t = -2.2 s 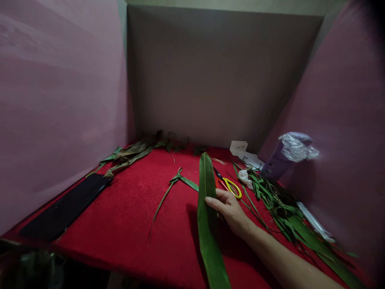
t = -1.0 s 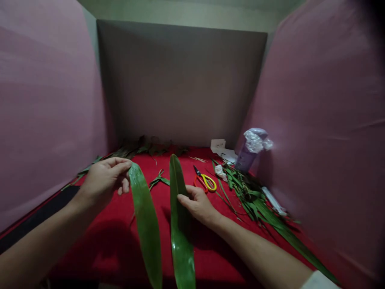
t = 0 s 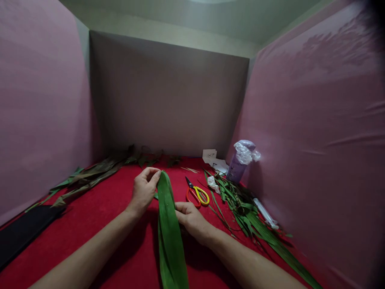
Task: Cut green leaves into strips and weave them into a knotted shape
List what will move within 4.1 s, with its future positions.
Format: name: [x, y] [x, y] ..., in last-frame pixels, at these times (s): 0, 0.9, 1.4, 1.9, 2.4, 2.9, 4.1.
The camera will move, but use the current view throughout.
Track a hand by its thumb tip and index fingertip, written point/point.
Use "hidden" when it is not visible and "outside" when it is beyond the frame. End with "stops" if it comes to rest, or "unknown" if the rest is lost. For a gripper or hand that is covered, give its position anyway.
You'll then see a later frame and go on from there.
broad green leaf: [162, 231] [169, 227] [164, 223] [172, 227] [184, 223] [170, 219] [167, 216]
broad green leaf: [170, 230] [175, 222] [170, 220] [167, 226] [167, 222] [160, 221] hidden
left hand: [163, 172]/[161, 174] [162, 174]/[161, 175] [165, 182]/[163, 189] [170, 185]/[166, 193] [167, 182]/[162, 188] [167, 183]/[162, 188] [175, 191]/[175, 193]
right hand: [169, 210]/[168, 221] [171, 209]/[168, 212] [174, 199]/[175, 208] [168, 213]/[172, 196] [184, 197]/[180, 202] [171, 202]/[177, 212] [170, 202]/[177, 215]

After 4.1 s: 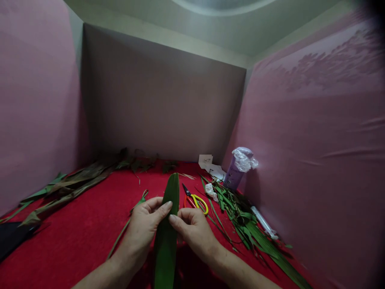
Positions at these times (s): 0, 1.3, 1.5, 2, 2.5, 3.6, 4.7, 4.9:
broad green leaf: [167, 233] [168, 235] [168, 233] [166, 233] [166, 233] [173, 234] stops
broad green leaf: hidden [161, 237] [161, 236] [159, 236] [159, 236] [166, 237] stops
left hand: [176, 204]/[175, 205] [163, 198]/[163, 195] [163, 195]/[161, 195] [164, 194]/[161, 196] [163, 194]/[160, 196] [173, 209]/[172, 209] stops
right hand: [170, 215]/[177, 231] [163, 244]/[161, 235] [163, 244]/[162, 235] [161, 247]/[160, 237] [163, 243]/[161, 237] [170, 223]/[167, 227] [171, 221]/[172, 225] [171, 222]/[171, 225]

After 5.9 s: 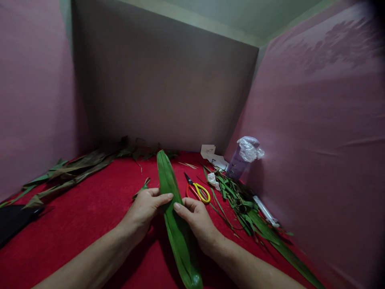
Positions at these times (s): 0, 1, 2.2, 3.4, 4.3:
broad green leaf: [177, 219] [175, 219] [166, 206] [182, 193] [183, 191]
broad green leaf: [171, 222] [168, 222] [161, 202] [174, 194] [178, 194]
left hand: [177, 197]/[176, 196] [170, 189]/[169, 190] [163, 179]/[162, 183] [178, 192]/[183, 193] [183, 196]/[190, 199]
right hand: [174, 206]/[174, 211] [180, 198]/[176, 210] [169, 224]/[166, 227] [182, 202]/[182, 199] [184, 202]/[186, 204]

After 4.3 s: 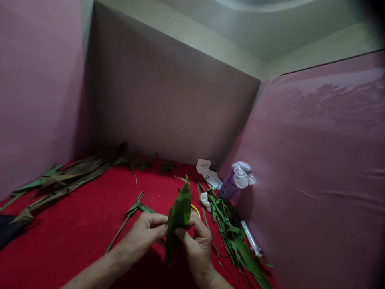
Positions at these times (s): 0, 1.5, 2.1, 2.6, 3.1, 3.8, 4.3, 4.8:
broad green leaf: [177, 218] [181, 224] [180, 217] [187, 254] [187, 254] [158, 218] [154, 217] [171, 211]
broad green leaf: [173, 221] [177, 226] [177, 219] [182, 244] [182, 243] [155, 222] [150, 220] [163, 207]
scissors with red and yellow handles: [193, 210] [193, 210] [193, 210] [193, 210] [193, 210] [186, 205] [195, 223] [208, 231]
left hand: [178, 228]/[183, 229] [179, 234]/[180, 238] [177, 229]/[181, 232] [169, 235]/[183, 233] [168, 236]/[183, 230] [164, 210]/[162, 210] [161, 209]/[159, 211] [152, 211]/[162, 208]
right hand: [177, 229]/[179, 231] [178, 232]/[182, 232] [181, 225]/[180, 224] [176, 241]/[182, 233] [178, 243]/[183, 237] [188, 214]/[187, 204] [193, 249]/[191, 220] [197, 245]/[202, 225]

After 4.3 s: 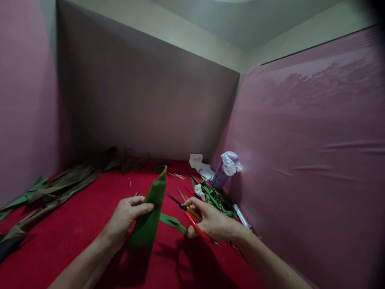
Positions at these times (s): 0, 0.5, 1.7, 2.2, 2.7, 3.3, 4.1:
broad green leaf: [150, 214] [165, 205] [165, 229] hidden hidden [151, 211] [157, 216]
broad green leaf: [147, 217] [157, 203] hidden hidden hidden [149, 212] [154, 217]
scissors with red and yellow handles: [189, 213] [201, 218] [183, 233] [169, 255] [165, 248] [201, 221] [189, 222]
left hand: [156, 206]/[155, 207] [147, 208]/[155, 203] [173, 239]/[176, 235] [177, 254]/[181, 259] [174, 249]/[175, 250] [156, 203]/[154, 206] [160, 211]/[161, 215]
right hand: [189, 236]/[186, 211] [193, 232]/[196, 214] [194, 233]/[179, 226] [178, 260]/[170, 241] [174, 251]/[164, 235] [192, 241]/[199, 220] [180, 241]/[190, 227]

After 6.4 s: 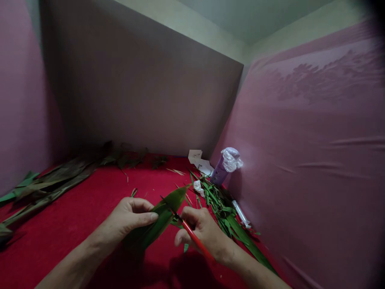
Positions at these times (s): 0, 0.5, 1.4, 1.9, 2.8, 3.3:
broad green leaf: [155, 222] [147, 215] [147, 207] [156, 203] [162, 221] [168, 218]
broad green leaf: [152, 226] [143, 215] [143, 208] [148, 204] [158, 222] [157, 221]
scissors with red and yellow handles: [183, 223] [186, 198] [183, 194] stops
left hand: [158, 216]/[155, 219] [154, 200]/[152, 201] [150, 195]/[148, 194] [149, 195]/[153, 191] [159, 203]/[158, 209] [156, 200]/[151, 208]
right hand: [175, 235]/[188, 231] [189, 201]/[187, 195] [157, 206]/[151, 208] [161, 206]/[159, 212] [173, 194]/[175, 206] [175, 193]/[177, 206]

